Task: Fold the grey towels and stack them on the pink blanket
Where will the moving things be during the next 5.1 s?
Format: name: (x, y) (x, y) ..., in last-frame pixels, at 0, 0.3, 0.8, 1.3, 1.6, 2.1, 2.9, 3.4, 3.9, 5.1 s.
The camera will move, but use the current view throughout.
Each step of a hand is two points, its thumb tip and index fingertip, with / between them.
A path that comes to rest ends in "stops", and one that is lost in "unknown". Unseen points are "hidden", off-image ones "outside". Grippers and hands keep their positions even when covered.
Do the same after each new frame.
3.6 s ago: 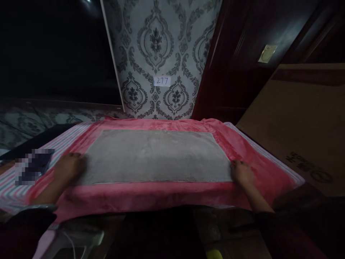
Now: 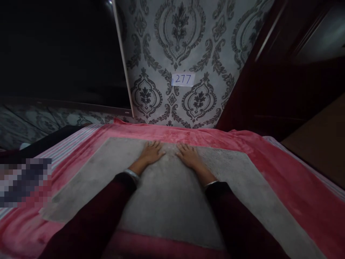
left hand: (164, 152)/(162, 143) (123, 148)/(121, 143) (132, 150)/(128, 144) (159, 184)/(159, 166) (106, 190)/(108, 174) (90, 196)/(95, 183) (119, 217)/(135, 206) (92, 215)/(107, 201) (86, 218)/(100, 208) (163, 202)/(168, 183)
right hand: (179, 153)/(179, 145) (229, 156)/(231, 151) (220, 159)/(220, 154) (185, 183)/(185, 168) (243, 204)/(243, 188) (272, 221)/(268, 204) (204, 235)/(194, 218) (234, 241)/(221, 219) (239, 244)/(226, 227) (218, 212)/(215, 192)

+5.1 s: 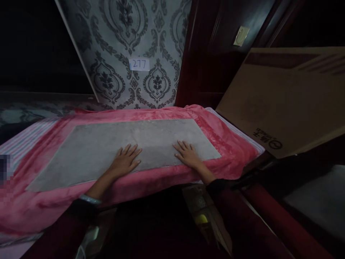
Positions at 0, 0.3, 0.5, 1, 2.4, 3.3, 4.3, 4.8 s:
left hand: (139, 160)/(141, 150) (137, 164)/(141, 153) (133, 169)/(137, 158) (177, 156)/(179, 146) (121, 167)/(115, 156) (99, 153)/(95, 144) (108, 134)/(105, 129) (83, 139)/(78, 135)
right hand: (174, 154)/(173, 146) (177, 158)/(174, 148) (180, 164)/(176, 154) (194, 144)/(194, 136) (158, 160)/(154, 152) (158, 160)/(154, 152) (170, 129)/(170, 125) unknown

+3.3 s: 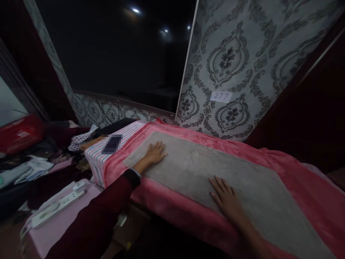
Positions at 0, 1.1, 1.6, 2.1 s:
left hand: (165, 155)/(164, 146) (173, 142)/(171, 137) (156, 138)/(154, 134) (190, 144)/(190, 138)
right hand: (211, 192)/(209, 180) (235, 164)/(235, 159) unknown

